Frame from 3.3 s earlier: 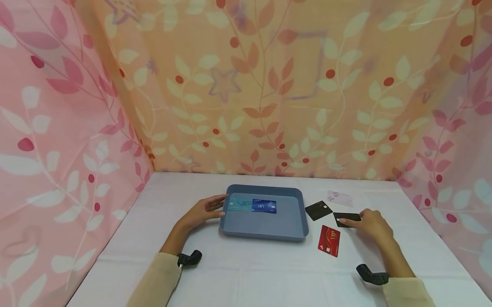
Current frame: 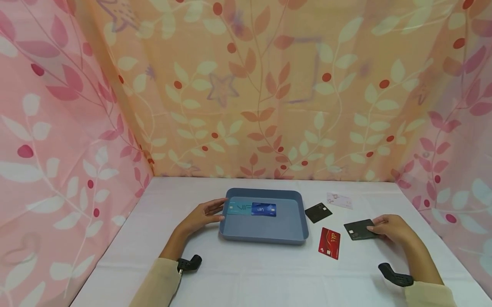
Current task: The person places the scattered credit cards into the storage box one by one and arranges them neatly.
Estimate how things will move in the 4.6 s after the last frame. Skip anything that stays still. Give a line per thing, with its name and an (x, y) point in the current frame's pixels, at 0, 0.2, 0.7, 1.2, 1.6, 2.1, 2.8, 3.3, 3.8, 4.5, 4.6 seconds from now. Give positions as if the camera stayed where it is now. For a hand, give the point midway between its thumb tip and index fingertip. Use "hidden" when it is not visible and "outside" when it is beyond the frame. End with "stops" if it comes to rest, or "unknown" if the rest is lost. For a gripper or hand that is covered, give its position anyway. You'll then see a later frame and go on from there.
black credit card: hidden (363, 230) (362, 225) (353, 215) (341, 208) (331, 206) (315, 201) (302, 200) (292, 202) (282, 203) (282, 204)

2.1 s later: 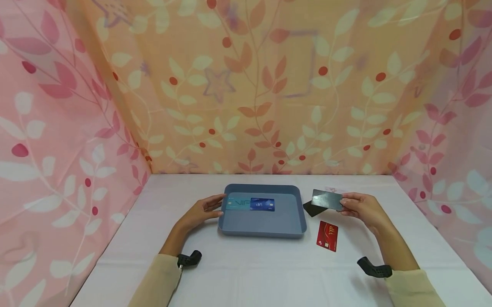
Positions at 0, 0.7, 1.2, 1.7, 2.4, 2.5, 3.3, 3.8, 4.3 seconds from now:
black credit card: (328, 200) (313, 196) (300, 195) (290, 197) (280, 199) (280, 199) (273, 201) stops
right hand: (341, 198) (325, 192) (312, 191) (300, 193) (290, 195) (289, 195) (281, 198) stops

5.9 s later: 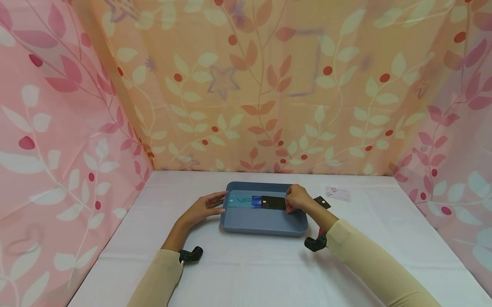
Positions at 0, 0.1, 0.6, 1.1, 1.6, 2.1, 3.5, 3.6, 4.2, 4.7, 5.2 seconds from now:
red VIP card: (322, 233) (322, 233) (322, 233) (322, 233) (322, 233) (322, 233) (322, 233) (330, 234) (330, 234) (331, 233) (332, 230)
right hand: (287, 197) (288, 197) (287, 194) (294, 194) (309, 199) (319, 213) (328, 233) (328, 234) (329, 234) (331, 231) (334, 224)

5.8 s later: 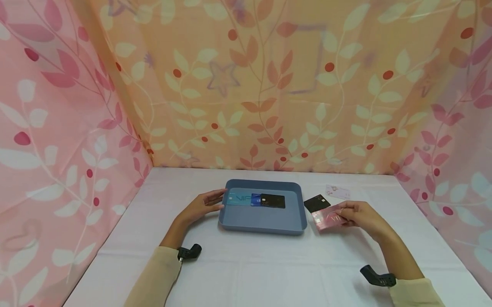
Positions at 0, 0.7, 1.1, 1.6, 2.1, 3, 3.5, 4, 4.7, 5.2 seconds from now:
red VIP card: (329, 217) (321, 209) (306, 206) (285, 204) (268, 206) (247, 210) (241, 211) (239, 212) stops
right hand: (336, 212) (331, 203) (316, 200) (295, 199) (278, 203) (254, 206) (249, 207) (245, 208) (245, 211) (246, 212)

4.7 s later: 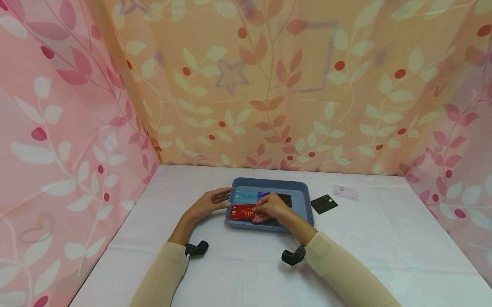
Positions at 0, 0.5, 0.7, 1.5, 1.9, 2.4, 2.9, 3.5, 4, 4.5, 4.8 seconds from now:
right hand: (252, 209) (253, 211) (253, 211) (254, 211) (255, 211) (257, 208) (266, 206) (279, 205) (292, 198) (311, 190) (319, 190)

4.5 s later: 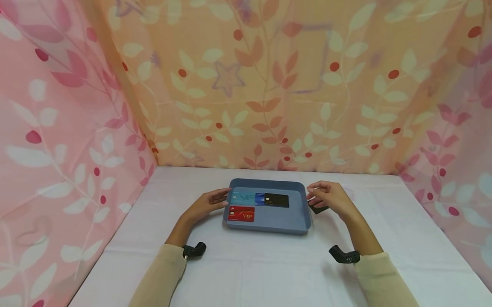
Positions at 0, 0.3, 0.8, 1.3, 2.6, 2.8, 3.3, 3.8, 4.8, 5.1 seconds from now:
black credit card: (318, 207) (318, 207) (318, 207) (318, 207) (321, 203) (321, 203) (322, 203) (323, 205) (329, 198) (331, 193)
right hand: (308, 190) (316, 190) (325, 193) (327, 197) (322, 204) (323, 204) (324, 203) (326, 196) (335, 186) (339, 182)

